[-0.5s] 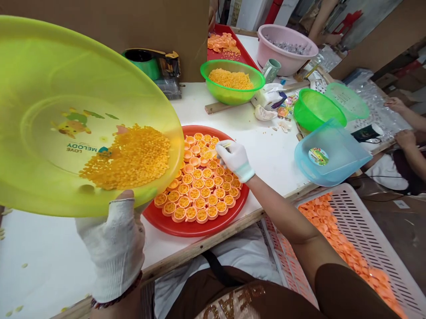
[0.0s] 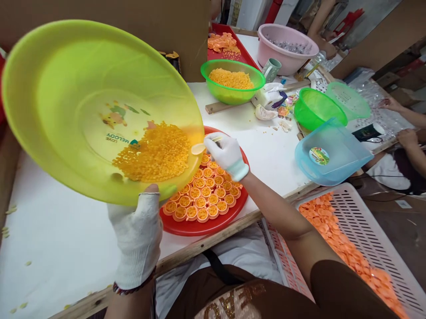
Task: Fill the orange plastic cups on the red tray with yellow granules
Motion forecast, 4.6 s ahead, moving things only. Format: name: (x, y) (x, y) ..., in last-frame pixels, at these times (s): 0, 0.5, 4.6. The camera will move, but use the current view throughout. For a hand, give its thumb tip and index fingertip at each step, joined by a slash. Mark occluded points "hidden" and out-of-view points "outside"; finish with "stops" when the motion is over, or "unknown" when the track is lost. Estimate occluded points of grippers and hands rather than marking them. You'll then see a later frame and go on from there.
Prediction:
large yellow-green plastic basin: (95, 116) (95, 115) (2, 160)
right hand: (205, 140)/(204, 146) (209, 132)/(210, 138) (184, 158)/(185, 166)

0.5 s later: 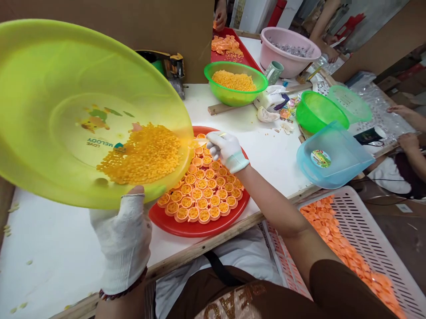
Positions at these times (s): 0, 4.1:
large yellow-green plastic basin: (90, 115) outside
left hand: (148, 185)/(120, 164) (94, 227)/(67, 213)
right hand: (207, 134)/(208, 139) (182, 160)/(182, 167)

